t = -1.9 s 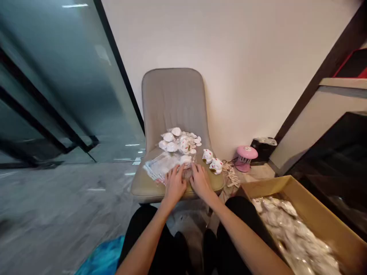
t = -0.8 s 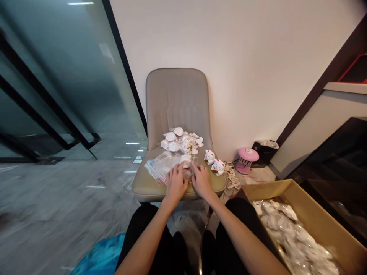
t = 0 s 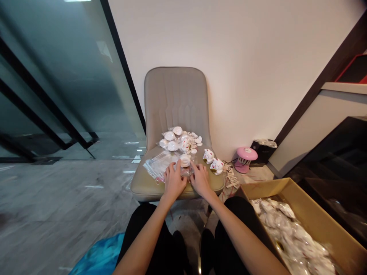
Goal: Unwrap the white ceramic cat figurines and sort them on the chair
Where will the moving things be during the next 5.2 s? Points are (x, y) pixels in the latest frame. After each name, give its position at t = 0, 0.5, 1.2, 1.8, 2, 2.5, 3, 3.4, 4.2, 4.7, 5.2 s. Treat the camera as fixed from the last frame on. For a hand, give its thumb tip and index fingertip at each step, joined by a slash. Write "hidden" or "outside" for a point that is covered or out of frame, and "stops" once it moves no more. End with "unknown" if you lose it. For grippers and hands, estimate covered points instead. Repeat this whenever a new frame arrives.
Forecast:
white ceramic cat figurine: (185, 160) (185, 161) (186, 162) (186, 165) (187, 167) (187, 169) (188, 169) (188, 170) (189, 170) (187, 174) (188, 178)
clear plastic bag: (186, 168) (186, 169) (187, 169) (187, 173) (187, 176) (186, 178) (187, 178) stops
left hand: (182, 176)/(180, 160) (182, 176)/(180, 161) (179, 176)/(182, 165) (175, 177)/(179, 177) (173, 177)/(176, 177) (172, 179)/(174, 178) (172, 184)/(176, 183) (170, 184)/(174, 182) (176, 190)/(182, 184) (175, 193)/(177, 196) (173, 193)/(177, 191)
right hand: (194, 175)/(191, 161) (194, 175)/(191, 162) (197, 175)/(193, 163) (200, 175)/(196, 174) (202, 175)/(197, 175) (204, 177)/(200, 175) (203, 180)/(200, 180) (205, 180)/(202, 180) (205, 180)/(202, 180) (205, 179)/(204, 181) (204, 179)/(205, 182)

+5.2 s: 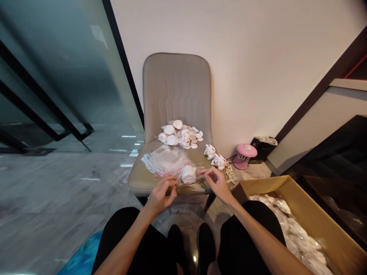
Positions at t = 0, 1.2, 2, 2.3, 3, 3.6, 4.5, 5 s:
left hand: (173, 189)/(177, 188) (176, 171)/(176, 174) (176, 167)/(176, 171) (176, 166)/(175, 171) (177, 164)/(176, 169) (176, 168)/(177, 173) (168, 167)/(167, 167) (188, 195)/(192, 177)
right hand: (205, 175)/(206, 178) (203, 169)/(203, 171) (205, 170)/(204, 172) (204, 165)/(204, 172) (203, 163)/(202, 170) (203, 167)/(203, 174) (203, 163)/(202, 166) (192, 190)/(187, 173)

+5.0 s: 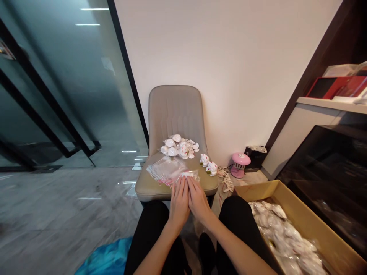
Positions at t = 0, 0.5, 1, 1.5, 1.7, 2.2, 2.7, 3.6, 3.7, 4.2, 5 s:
white ceramic cat figurine: (186, 176) (187, 176) (186, 177) (185, 169) (188, 168) (190, 163) (190, 166) (186, 165) (187, 166) (182, 180) (191, 158)
clear plastic bag: (187, 176) (188, 175) (187, 176) (185, 169) (188, 168) (190, 164) (190, 166) (187, 167) (187, 168) (184, 180) (191, 158)
left hand: (187, 196)/(190, 180) (188, 192)/(192, 175) (190, 194)/(195, 177) (186, 185)/(186, 168) (186, 184)/(188, 166) (181, 176)/(181, 172) (185, 168)/(183, 163) (183, 163)/(182, 161) (183, 163)/(182, 162) (183, 167)/(183, 168) (179, 170)/(179, 170)
right hand: (190, 191)/(186, 177) (190, 189)/(191, 173) (189, 193)/(189, 174) (188, 182)/(191, 165) (188, 177)/(189, 163) (192, 168)/(194, 160) (198, 165)/(192, 165) (191, 169)/(191, 165) (190, 169)/(192, 164) (204, 165)/(201, 164) (219, 164)/(224, 159)

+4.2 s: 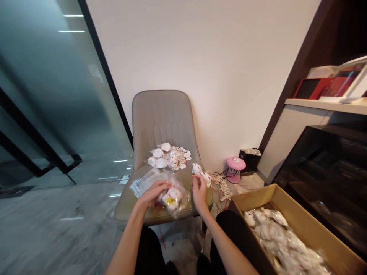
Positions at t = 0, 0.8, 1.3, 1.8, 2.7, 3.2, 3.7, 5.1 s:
white ceramic cat figurine: (172, 199) (181, 170) stops
clear plastic bag: (174, 199) (181, 171) stops
white ceramic cat figurine: (206, 179) (206, 179) (203, 180) (197, 178) (185, 185) (175, 193) (171, 197) (164, 199)
clear plastic bag: hidden (172, 187) (171, 187) (168, 186) (167, 188) (164, 187) stops
left hand: (172, 184)/(172, 184) (168, 186)/(168, 186) (165, 192)/(167, 192) (162, 192)/(162, 194) (168, 196)/(169, 195) (167, 197)/(168, 199) (161, 192)/(162, 193) (159, 193)/(160, 193)
right hand: (196, 178)/(192, 177) (212, 176)/(217, 169) (205, 184)/(205, 174) (199, 185)/(200, 174) (184, 188)/(187, 177) (174, 195)/(175, 188) (174, 207)/(172, 191) (167, 208)/(166, 196)

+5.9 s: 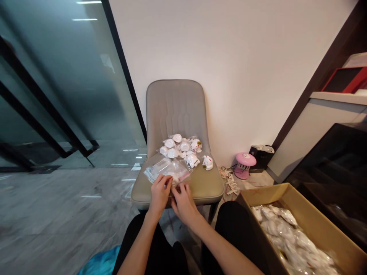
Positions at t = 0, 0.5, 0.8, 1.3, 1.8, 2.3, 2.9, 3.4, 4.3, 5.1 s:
white ceramic cat figurine: (175, 183) (175, 178) (175, 181) (176, 178) (177, 178) (175, 175) (174, 174) stops
right hand: (175, 199)/(170, 185) (172, 197)/(173, 178) (174, 196)/(174, 180) (179, 191)/(174, 183) (177, 184)/(179, 179) (178, 180)/(180, 174) (177, 181)/(176, 181) (176, 183)/(174, 178) (176, 181)/(174, 178) (175, 183)/(174, 174)

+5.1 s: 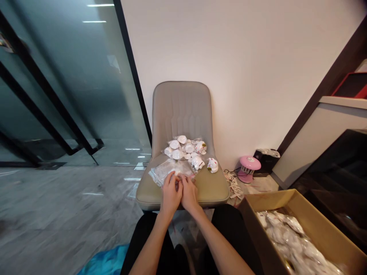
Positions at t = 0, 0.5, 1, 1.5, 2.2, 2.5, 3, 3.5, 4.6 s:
left hand: (179, 182)/(181, 180) (179, 183)/(181, 182) (178, 182)/(180, 177) (180, 183)/(181, 174) (172, 180)/(173, 177) (173, 181)/(174, 177) (168, 180)/(169, 176) (170, 180)/(170, 175) (179, 181)/(173, 171)
right hand: (180, 184)/(179, 174) (181, 185)/(179, 176) (180, 186)/(179, 175) (182, 184)/(182, 175) (176, 181)/(183, 175) (177, 181)/(183, 175) (178, 183)/(182, 171) (179, 183)/(181, 170) (184, 184)/(186, 171)

